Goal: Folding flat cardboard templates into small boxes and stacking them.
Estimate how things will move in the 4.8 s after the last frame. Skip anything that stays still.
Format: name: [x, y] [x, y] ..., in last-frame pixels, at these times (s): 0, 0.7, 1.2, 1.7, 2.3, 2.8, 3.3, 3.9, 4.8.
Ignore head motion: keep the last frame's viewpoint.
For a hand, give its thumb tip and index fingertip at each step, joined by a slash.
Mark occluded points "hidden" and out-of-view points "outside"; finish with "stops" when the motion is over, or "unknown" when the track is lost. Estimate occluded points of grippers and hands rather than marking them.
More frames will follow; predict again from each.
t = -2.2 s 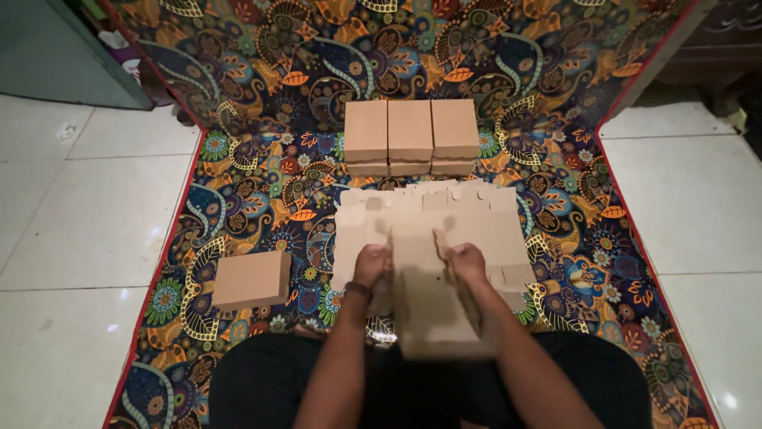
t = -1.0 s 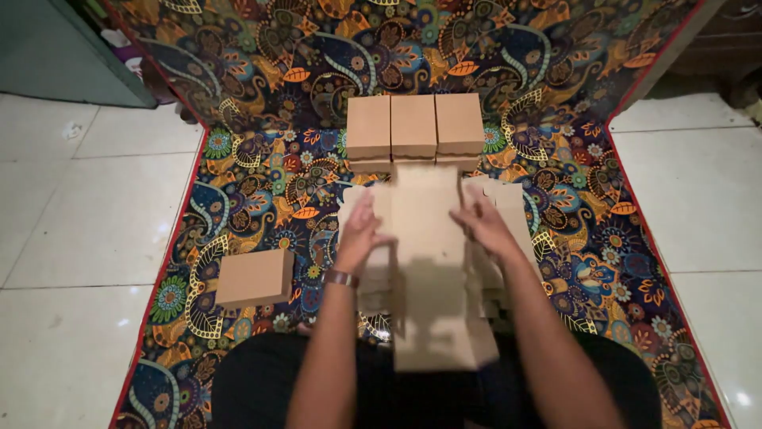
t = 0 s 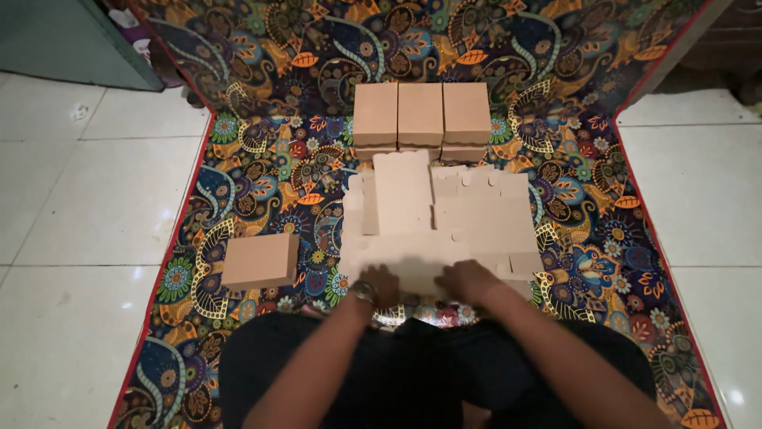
brown cardboard box template: [406, 232] [408, 233] [407, 237] [423, 239] [423, 236] [432, 227] [415, 237] [412, 243] [416, 245]
left hand: [400, 297]/[392, 286] [391, 262]/[395, 253] [404, 295]/[400, 261] [397, 242]/[406, 223] [426, 290]/[426, 260] [407, 248]/[386, 227] [381, 254]/[371, 237] [375, 259]/[375, 233] [401, 267]/[401, 241]
right hand: [447, 292]/[446, 287] [439, 270]/[425, 255] [426, 289]/[428, 264] [441, 259]/[442, 253] [447, 258]/[454, 243] [408, 285]/[401, 265] [467, 226]/[471, 225] [462, 222]/[470, 223] [461, 242]/[466, 214]

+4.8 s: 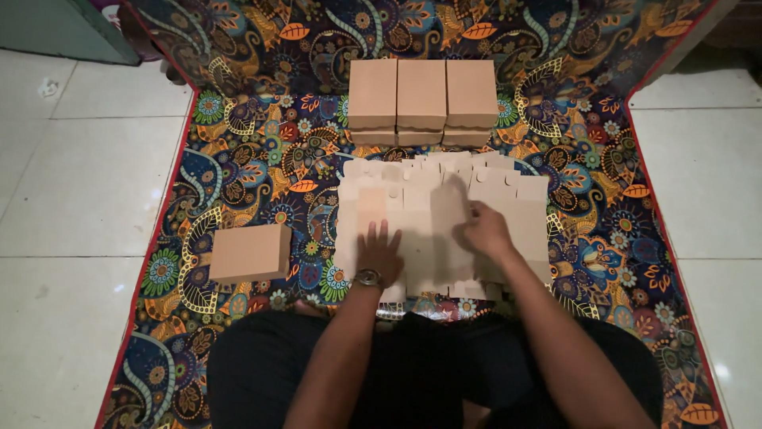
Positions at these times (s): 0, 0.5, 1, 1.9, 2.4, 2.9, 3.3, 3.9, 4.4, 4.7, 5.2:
brown cardboard box template: [417, 236] [403, 232] [402, 227] [448, 232] [432, 211] [438, 216] [439, 219] [444, 209] [441, 213] stops
left hand: [401, 258]/[401, 231] [409, 270]/[401, 236] [409, 261]/[399, 225] [415, 293]/[411, 282] [434, 274]/[441, 267] [396, 247]/[400, 255] [397, 250]/[393, 251] [414, 261]/[412, 260] [416, 254]/[410, 262] [419, 249]/[414, 258] [426, 256]/[416, 260]
right hand: [465, 234]/[470, 204] [404, 255]/[401, 236] [404, 264]/[419, 234] [523, 181]/[528, 181] [454, 245]/[446, 217] [431, 262]/[434, 257] [414, 270]/[422, 267] [428, 251]/[423, 249] [430, 250]/[425, 248] [423, 253]/[416, 252] [431, 254]/[415, 258]

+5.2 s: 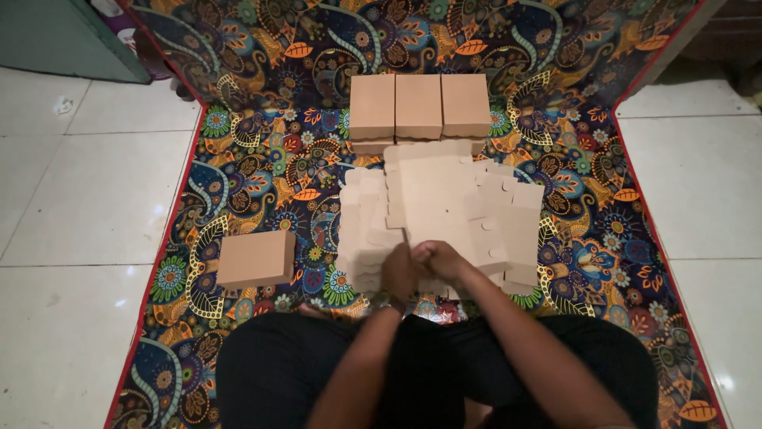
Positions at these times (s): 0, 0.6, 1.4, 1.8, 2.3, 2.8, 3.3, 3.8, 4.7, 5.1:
brown cardboard box template: [433, 217] [427, 215] [414, 211] [409, 212] [406, 213] [407, 214] [407, 214] [412, 215] [431, 205] [461, 219]
left hand: [422, 254]/[412, 258] [401, 249]/[390, 225] [430, 245]/[425, 256] [425, 244]/[429, 249] [426, 242]/[430, 239] [426, 246]/[431, 239] [427, 247]/[431, 241] [436, 248]/[440, 240] [421, 233]/[422, 217] [463, 268]/[467, 242]
right hand: [426, 252]/[411, 256] [464, 225]/[462, 215] [466, 237]/[473, 233] [444, 246]/[449, 229] [442, 245]/[449, 231] [443, 246]/[449, 233] [434, 251]/[442, 239] [437, 255]/[438, 246] [457, 207]/[461, 211] [479, 201]/[482, 198]

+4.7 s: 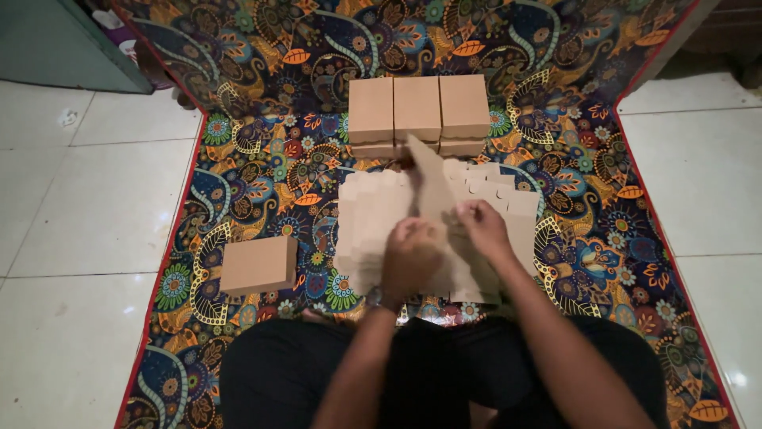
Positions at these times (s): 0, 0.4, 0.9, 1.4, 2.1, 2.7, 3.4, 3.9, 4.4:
brown cardboard box template: [431, 209] [462, 222] [475, 212] [461, 225] [461, 228] [450, 226] [447, 231] [444, 228] [429, 222]
left hand: [422, 237]/[422, 221] [465, 272]/[468, 246] [434, 234]/[431, 233] [422, 243]/[422, 255] [419, 245]/[422, 254] [430, 245]/[416, 238] [470, 273]/[466, 273] [470, 270]/[465, 270] [414, 235]/[404, 230]
right hand: [458, 210]/[462, 214] [479, 204]/[483, 201] [436, 232]/[436, 228] [428, 245]/[424, 247] [427, 248]/[424, 250] [424, 244]/[422, 245] [441, 241]/[438, 241] [432, 242]/[428, 247] [425, 238]/[422, 244]

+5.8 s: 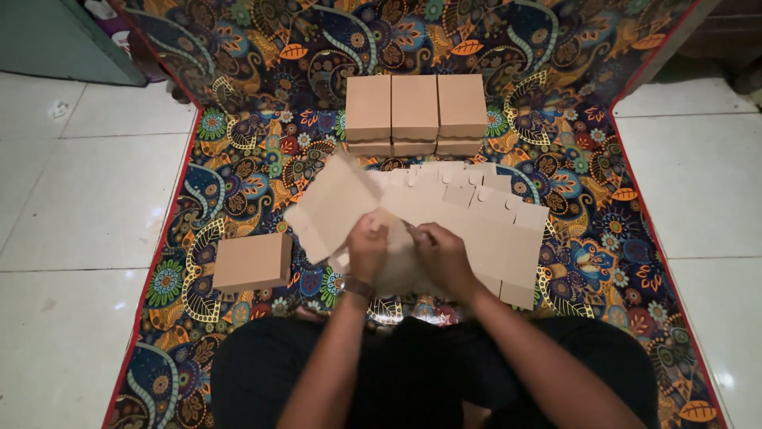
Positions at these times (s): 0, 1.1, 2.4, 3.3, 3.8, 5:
brown cardboard box template: [363, 226] [384, 229] [387, 235] [425, 226] [433, 241] [438, 243]
left hand: [386, 224]/[381, 213] [408, 241]/[406, 230] [427, 255]/[429, 237] [400, 219]/[397, 208] [419, 216]/[421, 212] [422, 217]/[421, 221]
right hand: [417, 237]/[413, 233] [425, 237]/[427, 246] [415, 243]/[422, 249] [442, 212]/[445, 216] [447, 211]/[444, 212] [428, 226]/[432, 226]

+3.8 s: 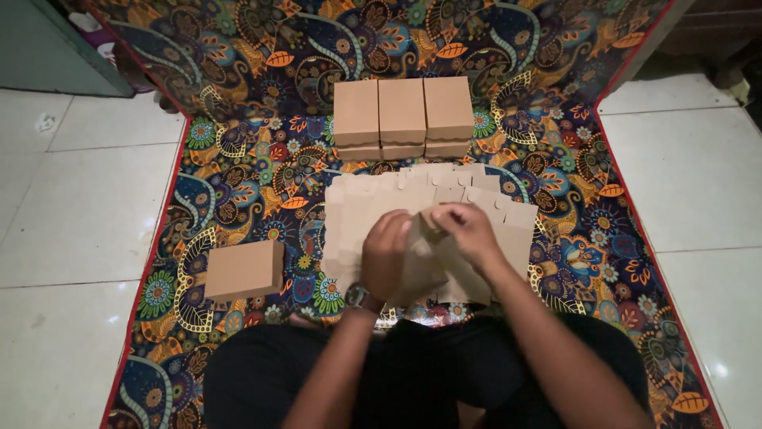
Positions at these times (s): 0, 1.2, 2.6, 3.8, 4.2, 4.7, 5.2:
brown cardboard box template: [423, 244] [428, 246] [426, 244] [428, 243] [409, 240] [408, 247] [408, 251]
left hand: [408, 220]/[410, 217] [411, 221]/[410, 225] [454, 244]/[447, 232] [426, 234]/[414, 206] [365, 212]/[361, 188] [381, 215]/[358, 210] [406, 227]/[400, 219]
right hand: [436, 215]/[434, 215] [418, 229]/[421, 230] [423, 232]/[427, 229] [424, 231]/[432, 238] [422, 227]/[436, 222] [438, 216]/[441, 208] [425, 223]/[426, 221]

